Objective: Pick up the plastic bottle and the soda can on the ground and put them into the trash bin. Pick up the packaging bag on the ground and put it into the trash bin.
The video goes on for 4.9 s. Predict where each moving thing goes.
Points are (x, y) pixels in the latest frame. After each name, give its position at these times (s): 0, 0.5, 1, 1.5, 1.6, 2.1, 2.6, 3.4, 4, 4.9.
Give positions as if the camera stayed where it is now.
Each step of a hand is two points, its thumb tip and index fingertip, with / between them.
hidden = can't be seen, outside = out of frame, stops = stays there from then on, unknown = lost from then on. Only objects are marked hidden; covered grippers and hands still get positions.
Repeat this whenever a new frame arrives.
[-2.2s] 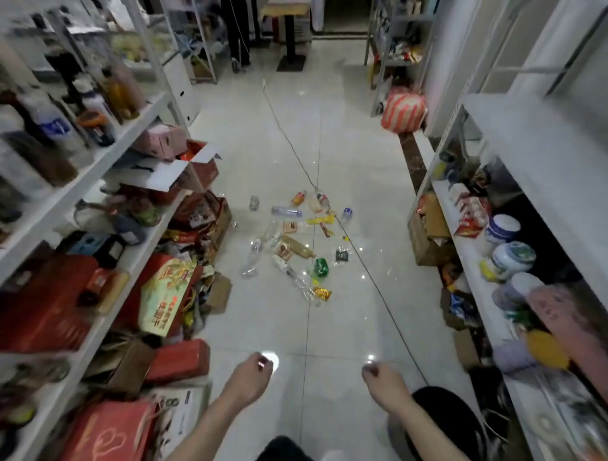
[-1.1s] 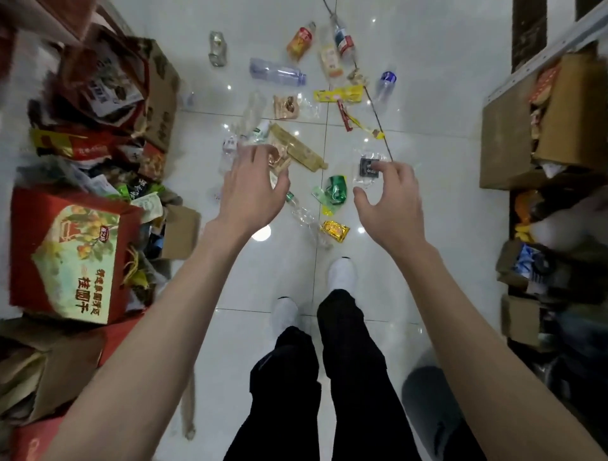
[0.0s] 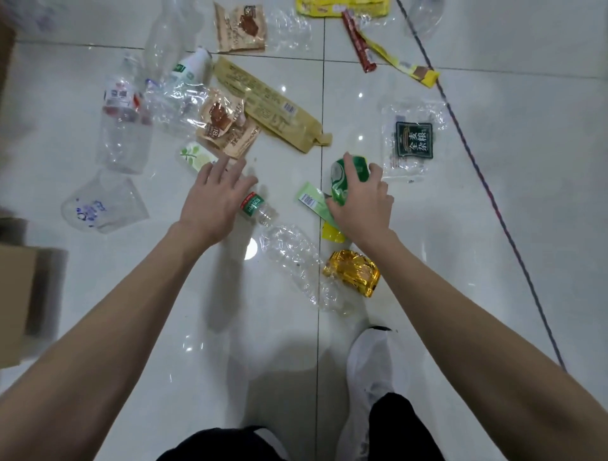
clear plastic bottle with green label: (231, 187) (219, 182) hidden hidden hidden hidden hidden hidden hidden hidden
green soda can: (349, 179) (354, 161) hidden hidden hidden hidden hidden hidden hidden hidden
left hand: (218, 208)/(242, 183) (224, 204)/(225, 170) unknown
right hand: (328, 198)/(350, 156) (339, 188)/(358, 131) unknown

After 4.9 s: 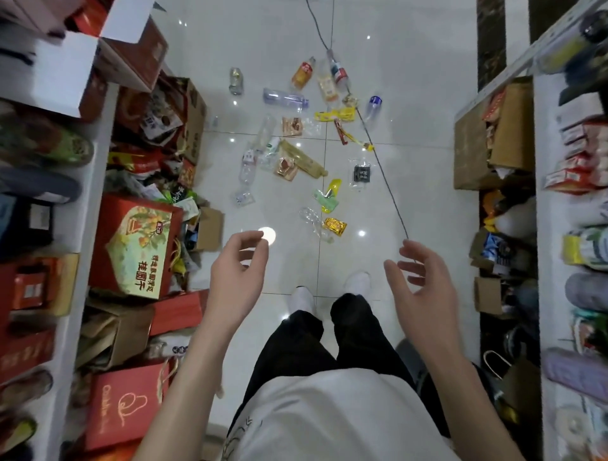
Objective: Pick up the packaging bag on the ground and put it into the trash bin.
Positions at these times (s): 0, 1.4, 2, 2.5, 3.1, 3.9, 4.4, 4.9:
long tan packaging bag: (302, 159) (302, 159) (309, 156) (342, 107) (434, 61) (538, 306) (523, 427) (490, 405)
clear packet with dark green label: (361, 174) (361, 174) (358, 167) (384, 119) (489, 103) (549, 348) outside (489, 434)
left hand: (264, 240)/(266, 234) (312, 156)/(308, 147) (308, 159)/(308, 153) (344, 117)/(337, 113) (440, 75)/(430, 69) (528, 318)/(521, 302) (525, 443)/(519, 416) (490, 395)/(488, 379)
right hand: (390, 262)/(405, 240) (353, 170)/(359, 163) (353, 173)/(354, 170) (386, 126)/(386, 123) (483, 112)/(484, 104) (541, 352)/(542, 349) outside (479, 425)/(486, 429)

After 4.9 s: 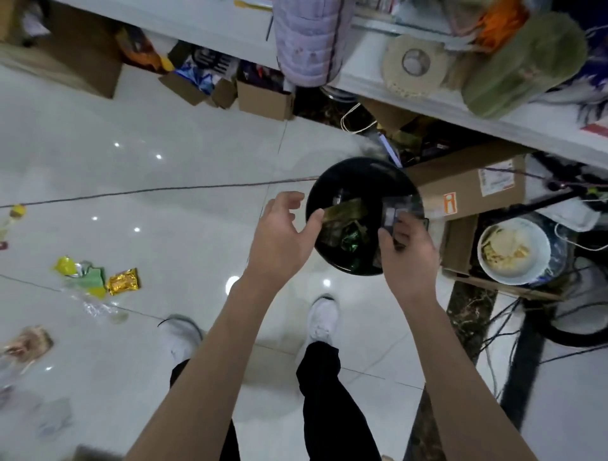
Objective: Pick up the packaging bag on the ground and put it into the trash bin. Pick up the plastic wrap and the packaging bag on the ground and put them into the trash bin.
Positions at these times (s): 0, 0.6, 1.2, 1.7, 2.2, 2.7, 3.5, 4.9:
crumpled transparent plastic bottle: (98, 306) (98, 306) (98, 306) (91, 294) (71, 312) (45, 314) outside (291, 218)
light green wrapper: (88, 280) (88, 280) (88, 280) (88, 280) (78, 280) (87, 268) (69, 181) hidden
left hand: (321, 210)/(303, 196) (77, 255)/(78, 242) outside (77, 292)/(43, 297) (60, 309)/(17, 315) (36, 310)/outside (14, 204)/outside (265, 172)/(265, 143)
right hand: (382, 230)/(395, 214) (205, 255)/(217, 231) outside (69, 278)/(59, 261) (79, 288)/(69, 271) (89, 275)/(86, 269) (60, 195)/(61, 188) (296, 203)/(314, 192)

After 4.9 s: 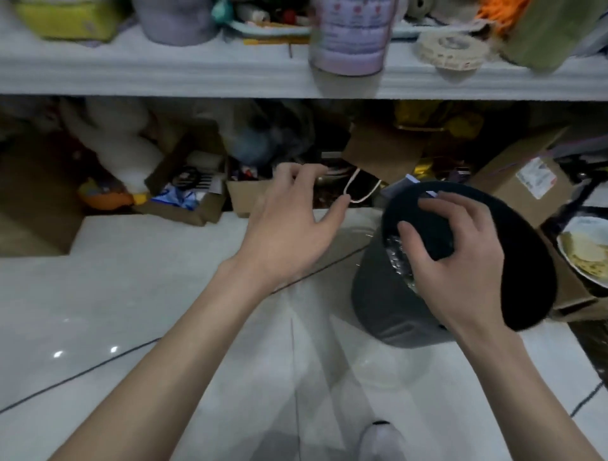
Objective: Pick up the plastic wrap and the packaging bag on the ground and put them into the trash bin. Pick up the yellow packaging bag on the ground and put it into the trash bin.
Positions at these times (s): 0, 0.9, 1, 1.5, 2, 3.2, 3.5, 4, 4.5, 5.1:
shiny gold foil packet: outside outside outside outside outside outside outside (14, 276) (380, 174) hidden
plain bright yellow wrapper: outside outside outside outside outside outside outside (57, 224) (483, 180) (433, 246)
left hand: (345, 191)/(326, 163) outside outside outside outside outside outside outside (380, 155)/(376, 157) (363, 198)/(358, 188)
right hand: (405, 224)/(420, 203) outside outside outside outside outside outside (37, 229)/(5, 194) (469, 169)/(480, 139) (443, 203)/(448, 183)

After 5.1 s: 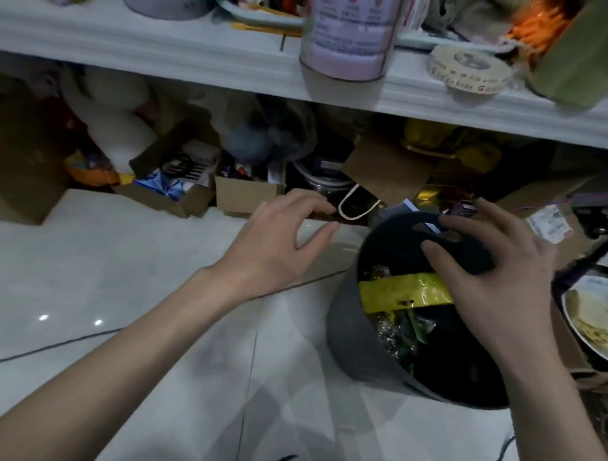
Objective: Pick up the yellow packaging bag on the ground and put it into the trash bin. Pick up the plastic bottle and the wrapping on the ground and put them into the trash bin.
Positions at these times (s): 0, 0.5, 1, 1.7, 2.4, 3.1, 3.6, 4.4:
left hand: (335, 222)/(334, 208) outside unknown
right hand: (425, 243)/(436, 221) outside unknown

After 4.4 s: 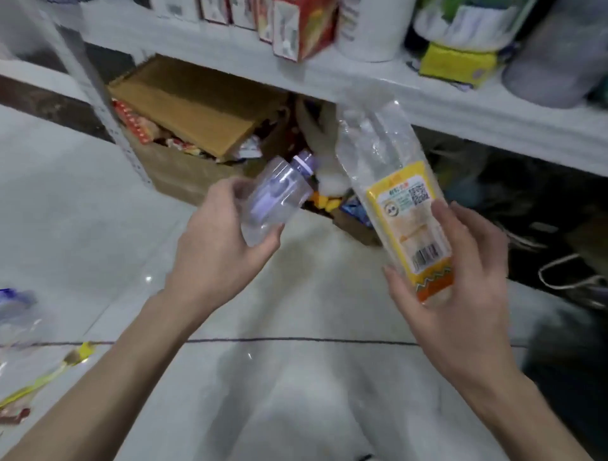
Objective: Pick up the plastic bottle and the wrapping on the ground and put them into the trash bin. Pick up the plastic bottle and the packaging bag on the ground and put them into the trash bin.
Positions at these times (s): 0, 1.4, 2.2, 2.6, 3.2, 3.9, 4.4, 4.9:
translucent bluish plastic bottle: (266, 204) outside hidden hidden hidden hidden hidden hidden
clear wrapper with yellow-orange label: (404, 214) outside hidden hidden hidden hidden hidden hidden
left hand: (281, 225)/(250, 184) outside (321, 210)/(307, 184) outside outside outside outside outside
right hand: (394, 266)/(438, 208) outside (403, 241)/(425, 196) (101, 289)/(107, 237) outside outside outside outside

